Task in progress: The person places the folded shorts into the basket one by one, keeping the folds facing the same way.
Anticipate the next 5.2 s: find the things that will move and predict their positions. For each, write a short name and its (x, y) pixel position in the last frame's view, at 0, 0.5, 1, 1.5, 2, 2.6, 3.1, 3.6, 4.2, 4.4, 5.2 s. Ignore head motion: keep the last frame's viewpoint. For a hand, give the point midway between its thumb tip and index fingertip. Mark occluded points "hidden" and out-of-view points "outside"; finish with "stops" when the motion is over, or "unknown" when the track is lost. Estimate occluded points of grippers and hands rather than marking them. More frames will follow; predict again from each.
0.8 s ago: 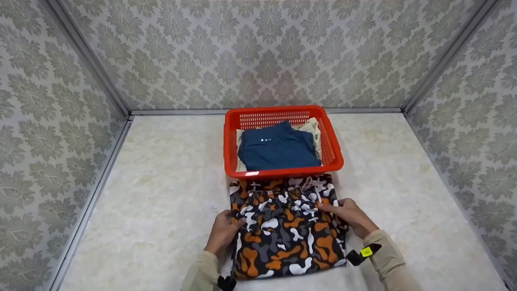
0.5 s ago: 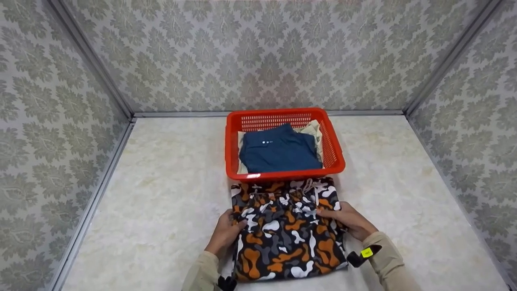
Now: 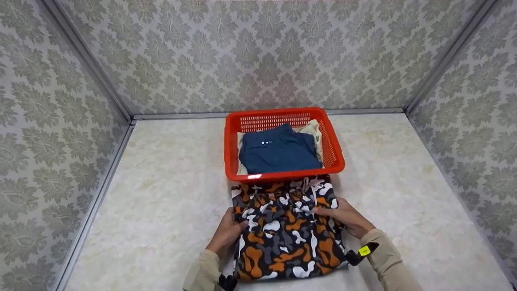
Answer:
orange, white and black camouflage shorts: (288, 230) (288, 230) (291, 232) (294, 227) (294, 189) (288, 147) (285, 145) (285, 142) (282, 144) stops
left hand: (238, 211) (243, 208) (240, 209) (237, 202) (236, 165) (250, 133) (249, 136) (268, 146) (269, 157) stops
right hand: (309, 203) (314, 209) (321, 211) (330, 202) (328, 168) (318, 131) (314, 128) (284, 138) (284, 150) stops

